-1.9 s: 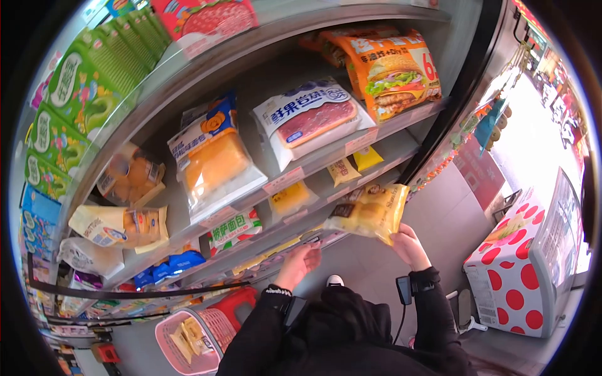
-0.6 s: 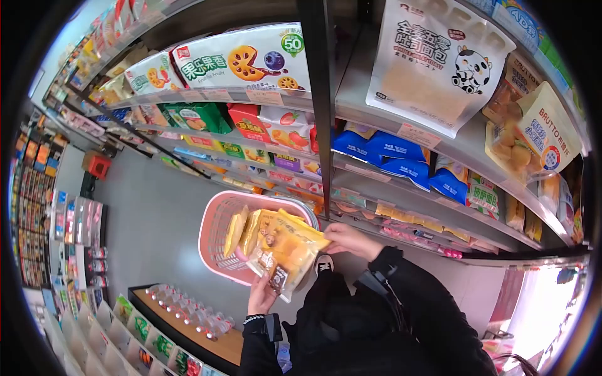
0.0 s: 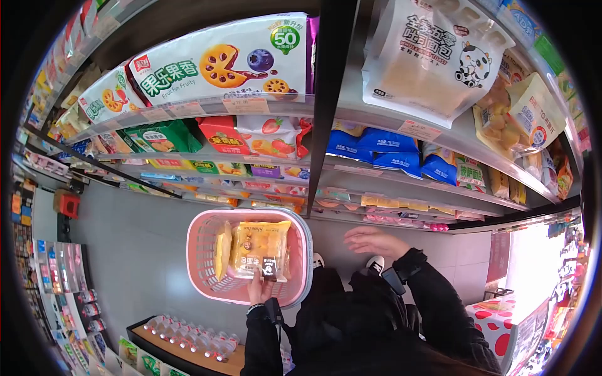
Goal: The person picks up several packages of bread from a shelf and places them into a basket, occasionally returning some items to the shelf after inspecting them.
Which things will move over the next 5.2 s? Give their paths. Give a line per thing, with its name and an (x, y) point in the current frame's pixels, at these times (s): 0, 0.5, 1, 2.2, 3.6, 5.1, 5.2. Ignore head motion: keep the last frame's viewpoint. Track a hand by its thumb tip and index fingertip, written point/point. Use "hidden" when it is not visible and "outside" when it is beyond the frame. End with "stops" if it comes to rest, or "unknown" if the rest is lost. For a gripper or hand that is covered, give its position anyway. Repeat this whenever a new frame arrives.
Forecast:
yellow bread pack with brown label: (261, 250) (271, 257) stops
left hand: (256, 270)/(258, 267) (273, 285)/(267, 277) (399, 262)/(399, 255) (423, 238)/(424, 235) (480, 233)/(479, 233) (479, 223)/(476, 226) (480, 226)/(477, 228)
right hand: (355, 239)/(347, 238) (438, 240)/(426, 232) (501, 274)/(495, 266) (479, 269)/(474, 263) (497, 252)/(492, 250) (483, 235)/(480, 238) (480, 242)/(477, 244)

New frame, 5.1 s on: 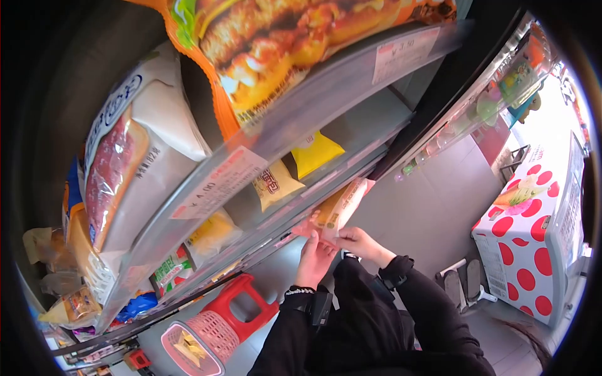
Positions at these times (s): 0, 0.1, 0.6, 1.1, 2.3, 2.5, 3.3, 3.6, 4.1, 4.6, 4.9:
long bread in pink wrapper: (334, 209) (331, 221) (315, 252) (311, 200) (330, 186) stops
yellow bread pack: hidden hidden hidden hidden hidden hidden (310, 291) (249, 271) (268, 230) (263, 235) (263, 235)
left hand: (310, 234)/(324, 228) (312, 239)/(324, 232) (288, 292)/(291, 275) (278, 201)/(289, 193) (260, 319)/(260, 312) (261, 318)/(263, 311) (284, 309)/(292, 293) (228, 285)/(231, 273) (236, 242)/(234, 235) (228, 311)/(226, 301) (231, 326)/(233, 319)
right hand: (335, 243)/(336, 246) (334, 259)/(336, 260) (304, 320)/(310, 316) (327, 239)/(330, 228) (306, 211)/(313, 201) (303, 212)/(304, 204) (347, 319)/(343, 320) (277, 274)/(277, 273) (289, 240)/(288, 232) (272, 248)/(272, 242) (268, 242)/(273, 235)

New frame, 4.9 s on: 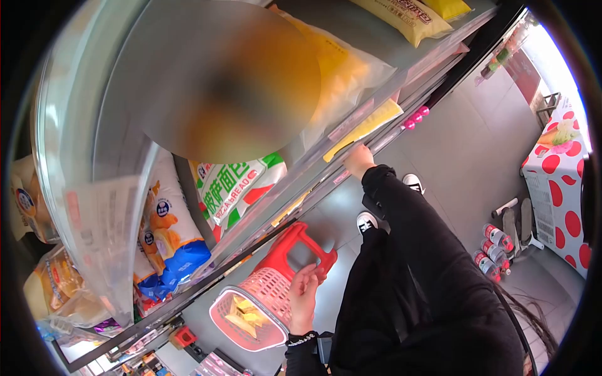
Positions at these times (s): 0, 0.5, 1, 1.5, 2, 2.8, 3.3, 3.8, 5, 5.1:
yellow bread pack: hidden (363, 190) (316, 257) (290, 193) stops
yellow bread pack: (291, 209) (291, 209) (291, 209) (291, 209) (292, 214) (294, 224) (288, 282) (242, 240) (244, 224) (244, 224)
left hand: (314, 276)/(315, 266) (319, 234)/(339, 230) (295, 277)/(298, 260) (259, 212)/(256, 205) (265, 243)/(257, 231) (286, 277)/(290, 269) (283, 311)/(286, 295) (216, 254)/(211, 239) (310, 315)/(306, 310) (312, 315)/(308, 309)
right hand: (345, 161)/(349, 154) (392, 206)/(392, 205) (374, 290)/(380, 287) (319, 178)/(321, 167) (333, 217)/(332, 209) (310, 222)/(306, 216) (309, 314)/(304, 310) (258, 227)/(263, 221) (253, 243)/(260, 236) (250, 243)/(258, 237)

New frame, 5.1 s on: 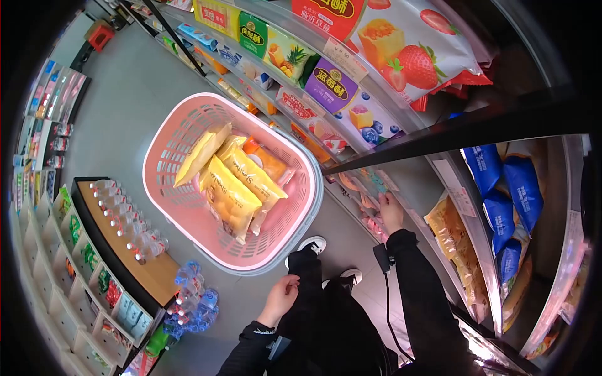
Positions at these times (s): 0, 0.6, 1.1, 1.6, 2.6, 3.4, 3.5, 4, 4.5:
round pastry in teal and clear wrapper: (378, 181) (384, 268) (409, 342) (402, 375) (399, 339) hidden hidden hidden hidden
left hand: (294, 286)/(297, 278) (350, 275)/(359, 277) (390, 336)/(393, 325) outside/(391, 361) (378, 347)/(386, 323) (418, 179)/(415, 160) (413, 187)/(411, 165) (347, 236)/(353, 224) (303, 258)/(312, 246)
right hand: (380, 194)/(380, 199) (395, 297)/(392, 298) (407, 374)/(404, 368) outside (394, 368)/(393, 358) (435, 210)/(428, 209) (431, 214)/(429, 211) (376, 201)/(379, 200) (379, 192)/(373, 195)

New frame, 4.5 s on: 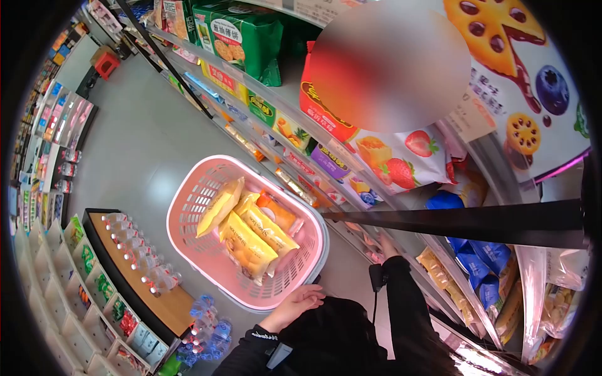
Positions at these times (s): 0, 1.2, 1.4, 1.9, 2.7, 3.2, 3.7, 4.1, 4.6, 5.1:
left hand: (315, 299)/(321, 289) (406, 233)/(407, 225) (405, 226)/(404, 220) (387, 274)/(402, 256) (384, 362)/(389, 349) outside/(368, 367) outside/(346, 370) (308, 360)/(310, 348) (233, 281)/(236, 269) (216, 279)/(220, 270)
right hand: (378, 235)/(374, 236) (424, 249)/(432, 242) (415, 246)/(423, 240) (426, 308)/(426, 296) outside outside outside outside (283, 293)/(286, 282) (264, 262)/(267, 258)

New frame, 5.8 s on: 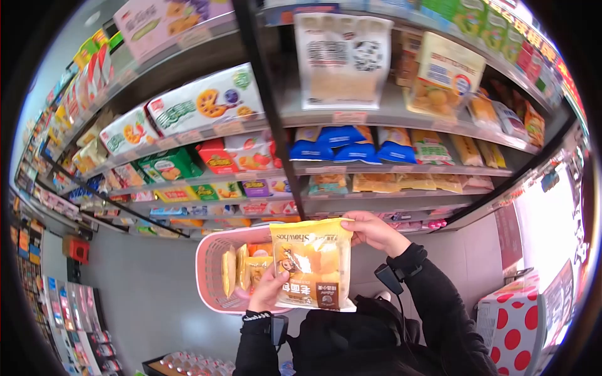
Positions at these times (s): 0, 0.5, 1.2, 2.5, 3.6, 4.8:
yellow bread pack with brown label: (312, 264) (383, 269) (441, 268) (441, 247) (471, 227) (466, 203)
left hand: (287, 273)/(290, 259) (370, 274)/(370, 269) (439, 267)/(439, 268) (442, 234)/(441, 232) (468, 220)/(473, 232) (452, 203)/(448, 200)
right hand: (344, 222)/(337, 228) (430, 269)/(415, 270) (476, 273)/(466, 270) (486, 239)/(485, 232) (489, 231)/(484, 228) (472, 201)/(470, 198)

